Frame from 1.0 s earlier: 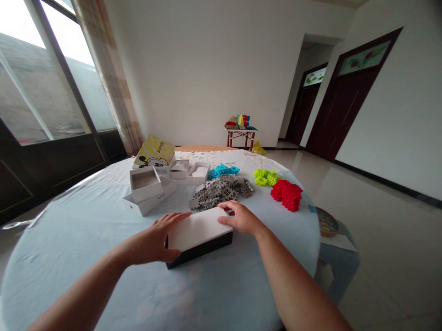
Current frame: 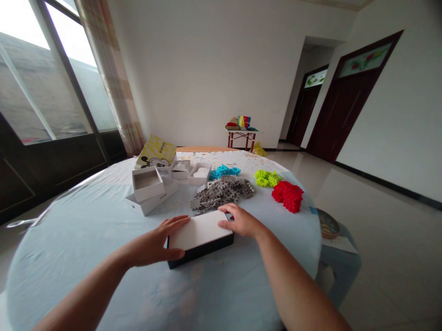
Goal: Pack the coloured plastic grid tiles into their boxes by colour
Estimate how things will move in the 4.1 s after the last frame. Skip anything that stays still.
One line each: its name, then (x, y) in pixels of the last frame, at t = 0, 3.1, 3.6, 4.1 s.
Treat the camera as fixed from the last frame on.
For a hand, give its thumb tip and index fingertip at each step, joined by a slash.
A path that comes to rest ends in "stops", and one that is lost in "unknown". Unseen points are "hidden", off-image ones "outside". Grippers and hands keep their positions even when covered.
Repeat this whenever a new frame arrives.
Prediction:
black box with white top: (201, 237) (248, 164) (251, 162) (253, 164)
right hand: (219, 225)/(218, 210) (249, 169)/(259, 162) (250, 159)/(253, 156) (205, 174)/(203, 172)

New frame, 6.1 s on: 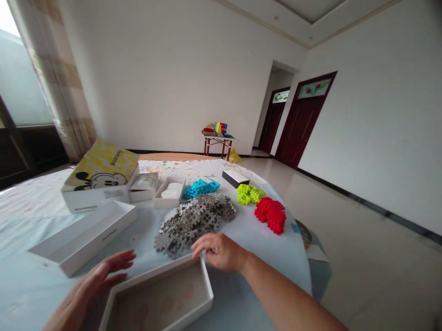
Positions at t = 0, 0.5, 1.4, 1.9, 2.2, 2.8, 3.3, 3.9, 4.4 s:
white box lid with brown interior: (160, 299) (156, 310) (184, 290) (186, 290) (187, 291) (188, 293) (189, 292) (195, 225) (130, 212)
white box base with white interior: (88, 235) (88, 235) (88, 235) (95, 237) (100, 239) (108, 241) (99, 244) (90, 269) (129, 316)
right hand: (209, 254)/(193, 261) (202, 267)/(199, 247) (212, 250)/(208, 242) (209, 250)/(208, 245) (210, 251)/(208, 247) (213, 252)/(209, 248) (212, 250)/(211, 251) (227, 214)/(228, 212) (167, 197)/(167, 200)

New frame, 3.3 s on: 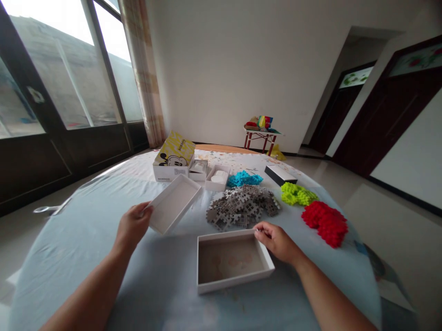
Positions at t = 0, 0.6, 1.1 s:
white box lid with brown interior: (233, 259) (241, 207) (191, 185)
white box base with white interior: (173, 203) (169, 217) (190, 257)
left hand: (154, 207)/(155, 204) (157, 209)/(155, 207) (177, 231)/(182, 233)
right hand: (256, 233)/(254, 234) (275, 204)/(274, 203) (220, 178)/(219, 182)

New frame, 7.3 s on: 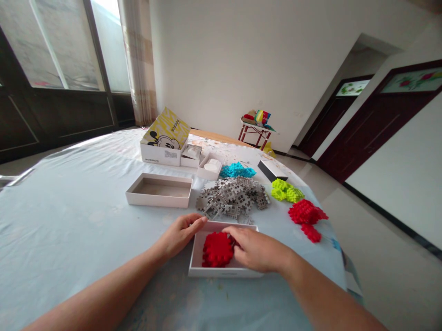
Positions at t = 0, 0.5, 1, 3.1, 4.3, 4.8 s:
stack of red grid tiles: (218, 250) (209, 252) (209, 252) hidden (205, 248) (207, 251)
stack of red grid tiles: hidden hidden hidden (300, 210) (309, 226) (297, 226)
left hand: (209, 220)/(209, 230) (212, 234)/(211, 225) (211, 235)/(212, 225) unknown
right hand: (235, 251)/(220, 240) (224, 258)/(210, 235) (228, 257)/(211, 236) (298, 205)/(303, 200) (307, 233)/(311, 232) (297, 237)/(294, 217)

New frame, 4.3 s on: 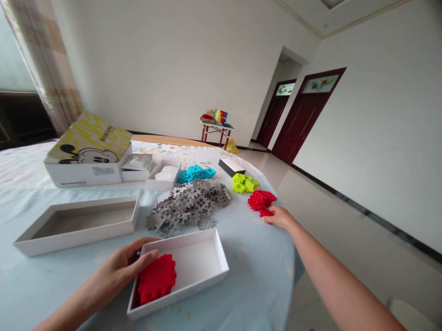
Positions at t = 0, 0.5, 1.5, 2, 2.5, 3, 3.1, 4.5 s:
stack of red grid tiles: (266, 211) (254, 216) (198, 264) (194, 269) (194, 270) stops
left hand: (160, 250)/(168, 243) (160, 260)/(166, 245) stops
right hand: (265, 219)/(269, 216) (254, 227)/(251, 208) (206, 281)/(186, 262) (201, 286)/(176, 260) (201, 283)/(178, 263) (184, 279)/(183, 271) (186, 277)/(185, 271) (202, 273)/(182, 254)

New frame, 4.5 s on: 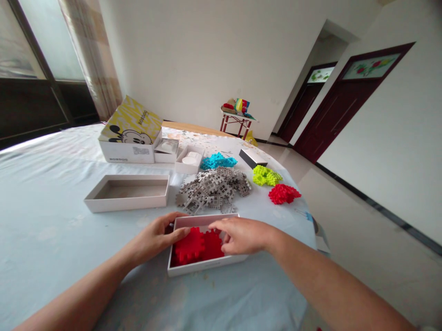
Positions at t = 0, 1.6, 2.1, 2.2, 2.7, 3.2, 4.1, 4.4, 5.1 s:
bunch of small red tiles: hidden (277, 194) (277, 194) (277, 195) (277, 192) (254, 212) (257, 211) (258, 210) (218, 237)
right hand: (225, 249)/(207, 230) (288, 200)/(272, 180) (287, 200)/(272, 190) (287, 200)/(273, 191) (282, 196)/(270, 188) (262, 222)/(247, 208) (263, 223)/(249, 203) (261, 220)/(252, 202) (226, 258)/(204, 228)

